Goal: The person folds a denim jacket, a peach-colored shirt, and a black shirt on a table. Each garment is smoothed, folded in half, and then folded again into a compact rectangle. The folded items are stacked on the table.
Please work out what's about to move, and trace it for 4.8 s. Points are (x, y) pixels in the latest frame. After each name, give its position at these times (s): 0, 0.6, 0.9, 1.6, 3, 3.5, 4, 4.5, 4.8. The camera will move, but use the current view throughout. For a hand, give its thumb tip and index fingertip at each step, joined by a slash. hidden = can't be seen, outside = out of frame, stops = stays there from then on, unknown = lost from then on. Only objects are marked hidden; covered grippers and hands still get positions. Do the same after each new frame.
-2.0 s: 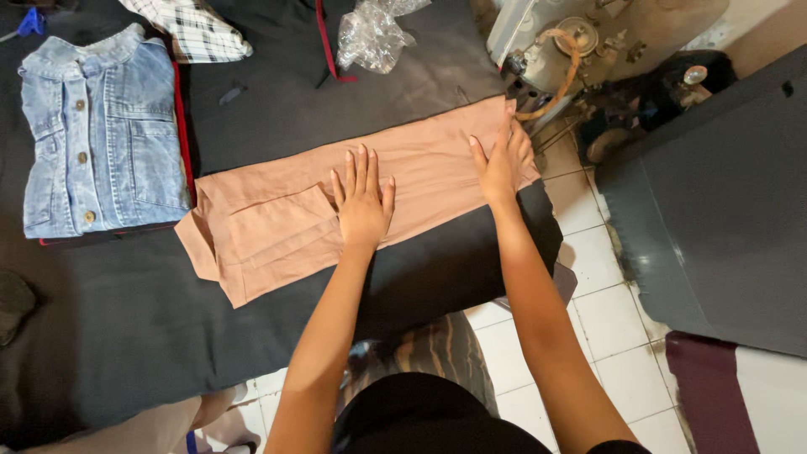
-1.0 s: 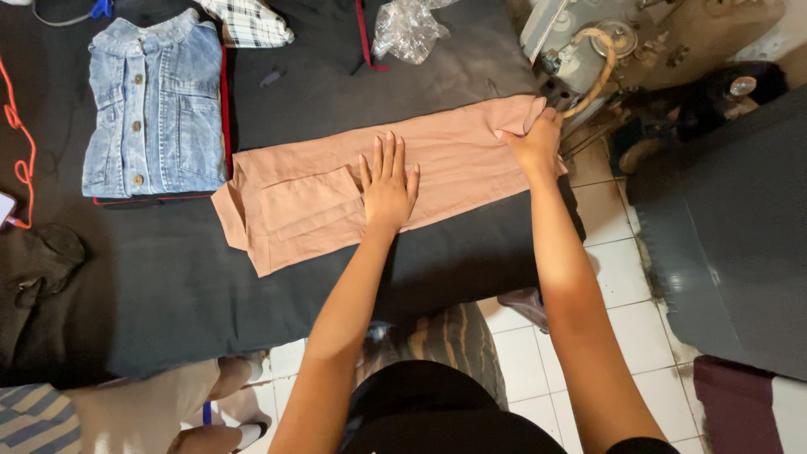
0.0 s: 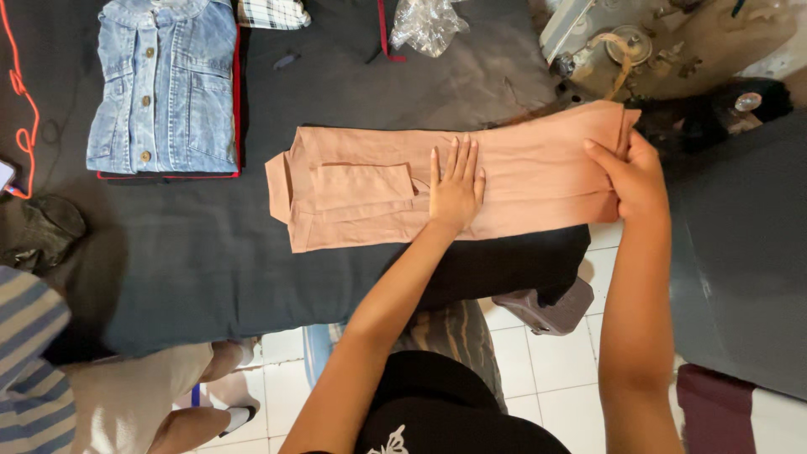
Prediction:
peach button-up shirt: (454, 184) (383, 189) (363, 194) (368, 193) (368, 192) (362, 131) (346, 192) (354, 193) (343, 193)
left hand: (481, 173)/(473, 141) (327, 145)/(345, 144) (295, 155)/(312, 165) (350, 173)/(331, 151) (326, 190)/(322, 166) (330, 135)/(345, 131) (266, 169)/(281, 165) (329, 280)/(324, 290) (335, 251)/(309, 232)
right hand: (588, 146)/(596, 126) (448, 147)/(468, 108) (356, 195)/(375, 151) (399, 191)/(414, 154) (428, 174)/(444, 173) (363, 89)/(352, 74) (366, 299)/(346, 271) (429, 250)/(435, 226) (402, 236)/(406, 208)

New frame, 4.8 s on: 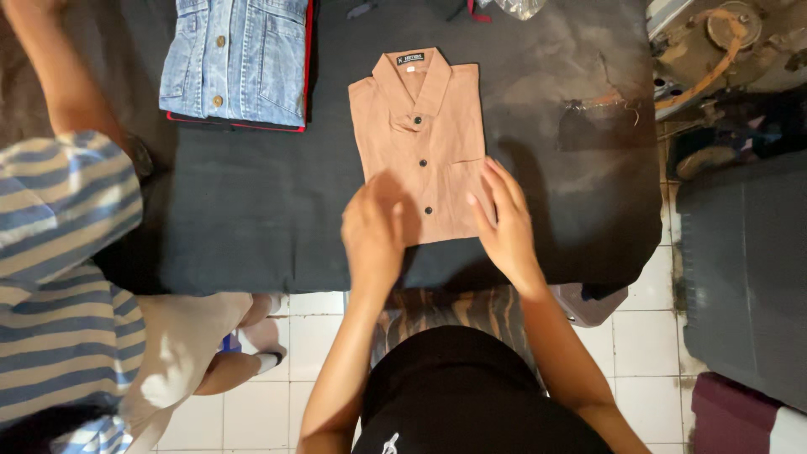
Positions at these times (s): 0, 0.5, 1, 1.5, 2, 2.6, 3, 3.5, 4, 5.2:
peach button-up shirt: (420, 149) (420, 149) (420, 149) (420, 149) (420, 149) (420, 149) (420, 149) (419, 148) (412, 150) outside
left hand: (399, 208)/(374, 184) (435, 189)/(402, 153) (435, 193)/(397, 156) (435, 196)/(411, 156) (434, 194)/(414, 162) (434, 193)/(403, 162) (430, 187)/(394, 156) (392, 189)/(353, 178) (391, 197)/(387, 174) (165, 50)/(161, 44)
right hand: (473, 201)/(483, 171) (444, 177)/(457, 140) (394, 158)/(398, 124) (371, 155)/(394, 118) (341, 156)/(358, 104) (344, 125)/(355, 71) (441, 191)/(465, 154) (466, 177)/(496, 151) (462, 178)/(461, 156) (268, 75)/(270, 50)

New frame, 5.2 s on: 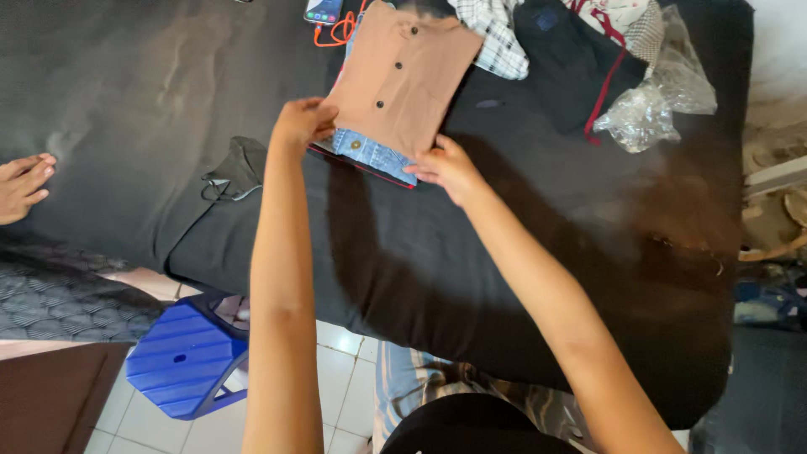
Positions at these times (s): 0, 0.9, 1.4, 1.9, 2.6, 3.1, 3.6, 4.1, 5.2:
peach button-up shirt: (401, 76) (394, 102) stops
black shirt: (574, 66) (574, 66) (574, 66) (574, 66) (574, 66) (582, 79) (565, 88) (529, 218) (537, 303)
left hand: (339, 107)/(333, 99) (400, 144)/(370, 109) (404, 150)/(376, 113) (510, 212)/(502, 178) (520, 202)/(513, 168) (518, 202)/(514, 168) (519, 202)/(512, 164) (480, 267)/(499, 222) (456, 305)/(452, 290)
right hand: (418, 152)/(421, 131) (401, 179)/(409, 144) (433, 196)/(445, 155) (532, 190)/(554, 162) (548, 86)/(553, 44) (555, 81)/(557, 53) (531, 143)/(536, 139) (502, 311)/(515, 314) (631, 329)/(612, 331)

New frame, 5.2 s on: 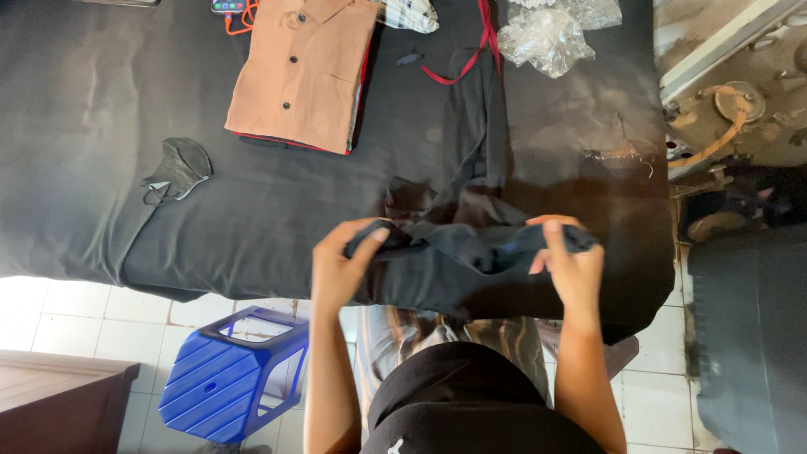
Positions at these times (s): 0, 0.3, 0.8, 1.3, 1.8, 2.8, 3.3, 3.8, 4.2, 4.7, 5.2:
black shirt: (469, 221) (479, 225) (485, 208) (493, 211) (466, 192) stops
left hand: (382, 233)/(379, 222) (299, 213)/(287, 196) (521, 304)/(513, 248) (382, 206)/(380, 186) (445, 216)/(437, 190) (445, 215)/(436, 190) (446, 216)/(437, 192) (446, 216)/(437, 191) (448, 214)/(439, 189) (447, 213)/(438, 190) (442, 213)/(433, 188)
right hand: (551, 221)/(538, 229) (621, 217)/(601, 215) (543, 259)/(535, 228) (614, 251)/(622, 232) (468, 241)/(470, 201) (464, 230)/(470, 200) (466, 232)/(471, 202) (467, 233)/(473, 201) (471, 237)/(475, 199) (468, 233)/(473, 196) (465, 239)/(467, 196)

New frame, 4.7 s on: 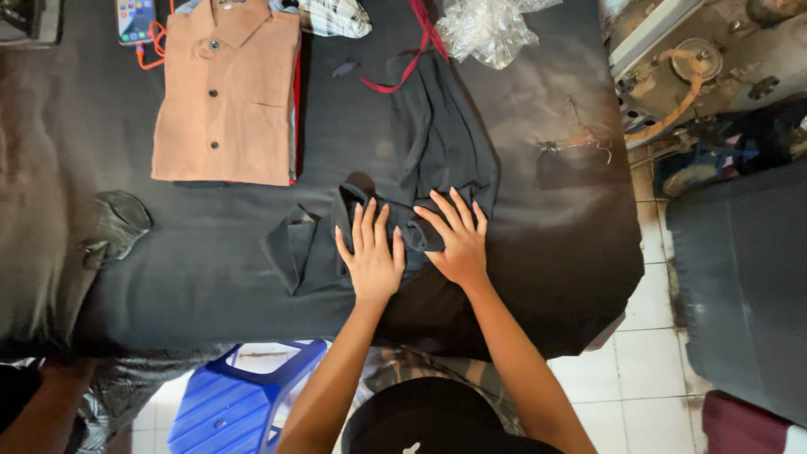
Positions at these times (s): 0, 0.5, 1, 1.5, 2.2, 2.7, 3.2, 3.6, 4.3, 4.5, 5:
left hand: (397, 230)/(384, 207) (391, 231)/(378, 206) (391, 235)/(378, 210) (395, 233)/(381, 210) (391, 232)/(377, 209) (388, 232)/(377, 208) (378, 232)/(373, 209) (376, 231)/(373, 210) (366, 249)/(373, 216) stops
right hand: (422, 246)/(419, 209) (421, 250)/(414, 209) (419, 248)/(412, 211) (422, 245)/(417, 210) (420, 246)/(414, 210) (427, 252)/(419, 216) (422, 250)/(415, 215) (420, 247)/(415, 214) (438, 272)/(424, 250) stops

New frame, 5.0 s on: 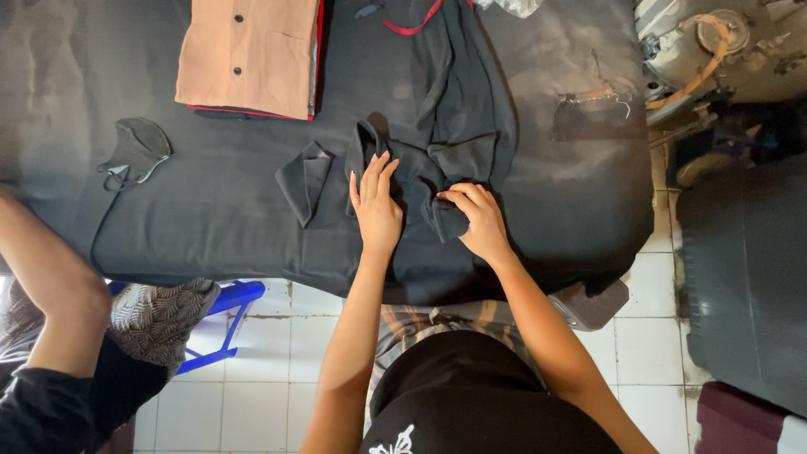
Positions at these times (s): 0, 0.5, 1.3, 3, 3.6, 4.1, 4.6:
black shirt: (429, 155) (429, 156) (470, 204) (794, 109) (550, 151) (552, 145) (505, 145)
left hand: (385, 196)/(393, 161) (386, 188)/(394, 162) (356, 150)/(373, 135) outside (445, 81)/(459, 73) (456, 109)/(463, 99) (371, 58)/(390, 53)
right hand: (451, 217)/(444, 196) (449, 218)/(443, 197) (532, 179)/(545, 157) unknown

